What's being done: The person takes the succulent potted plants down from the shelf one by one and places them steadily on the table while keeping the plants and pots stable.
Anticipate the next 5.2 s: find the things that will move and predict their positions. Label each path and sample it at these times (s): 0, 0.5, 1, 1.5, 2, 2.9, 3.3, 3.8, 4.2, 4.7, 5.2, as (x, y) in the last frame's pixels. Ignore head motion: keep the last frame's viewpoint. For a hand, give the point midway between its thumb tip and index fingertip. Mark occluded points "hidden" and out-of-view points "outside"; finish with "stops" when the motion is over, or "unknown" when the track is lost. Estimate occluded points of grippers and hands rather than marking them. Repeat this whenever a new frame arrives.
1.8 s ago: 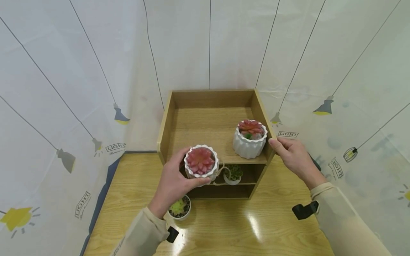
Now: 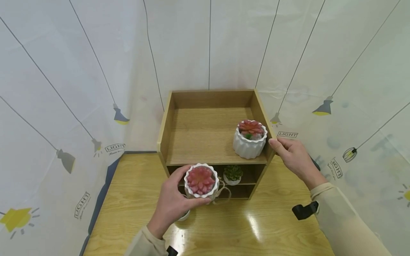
pink succulent in white ribbed pot with twine: (201, 183) (202, 187) (204, 193) (205, 197) (206, 200) (203, 202) (203, 204) (204, 206) (205, 207) stops
left hand: (205, 180) (206, 184) (208, 190) (210, 194) (210, 195) (206, 197) (205, 201) (206, 202) stops

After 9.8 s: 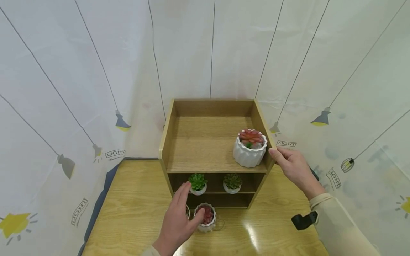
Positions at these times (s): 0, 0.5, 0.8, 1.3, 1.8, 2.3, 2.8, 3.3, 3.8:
left hand: (198, 191) (193, 179) (189, 172) (183, 160) (176, 147) (171, 141) (169, 139) stops

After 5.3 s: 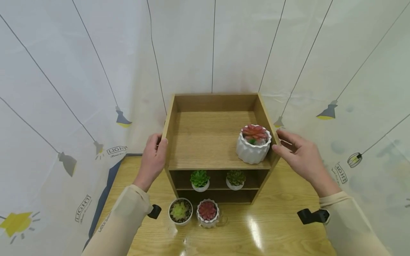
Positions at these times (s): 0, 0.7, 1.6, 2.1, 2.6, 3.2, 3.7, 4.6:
red-orange succulent in white ribbed pot: (254, 144) (254, 144) (252, 145) (247, 148) stops
right hand: (272, 138) (257, 137) (253, 141) (247, 143) (246, 141) (245, 143) stops

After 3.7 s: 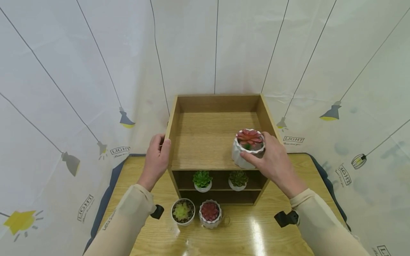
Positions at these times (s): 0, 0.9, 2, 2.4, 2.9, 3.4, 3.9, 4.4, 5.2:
red-orange succulent in white ribbed pot: (249, 149) (248, 150) (248, 151) (250, 156) (253, 162) (257, 167) (260, 172) (264, 179) (258, 190)
right hand: (248, 144) (247, 146) (247, 147) (248, 152) (252, 159) (255, 165) (258, 170) (261, 176) (257, 187)

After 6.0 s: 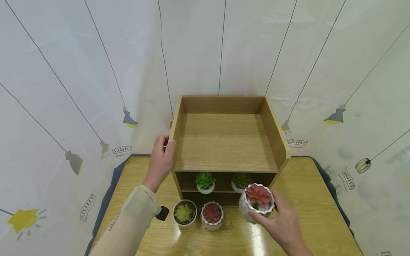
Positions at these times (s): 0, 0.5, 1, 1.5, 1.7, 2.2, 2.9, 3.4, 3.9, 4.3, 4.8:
red-orange succulent in white ribbed pot: (257, 202) (254, 205) (253, 207) (252, 209) (251, 210) (250, 213) (246, 217) (246, 219) stops
right hand: (256, 197) (253, 200) (252, 201) (250, 203) (250, 204) (249, 207) (244, 212) stops

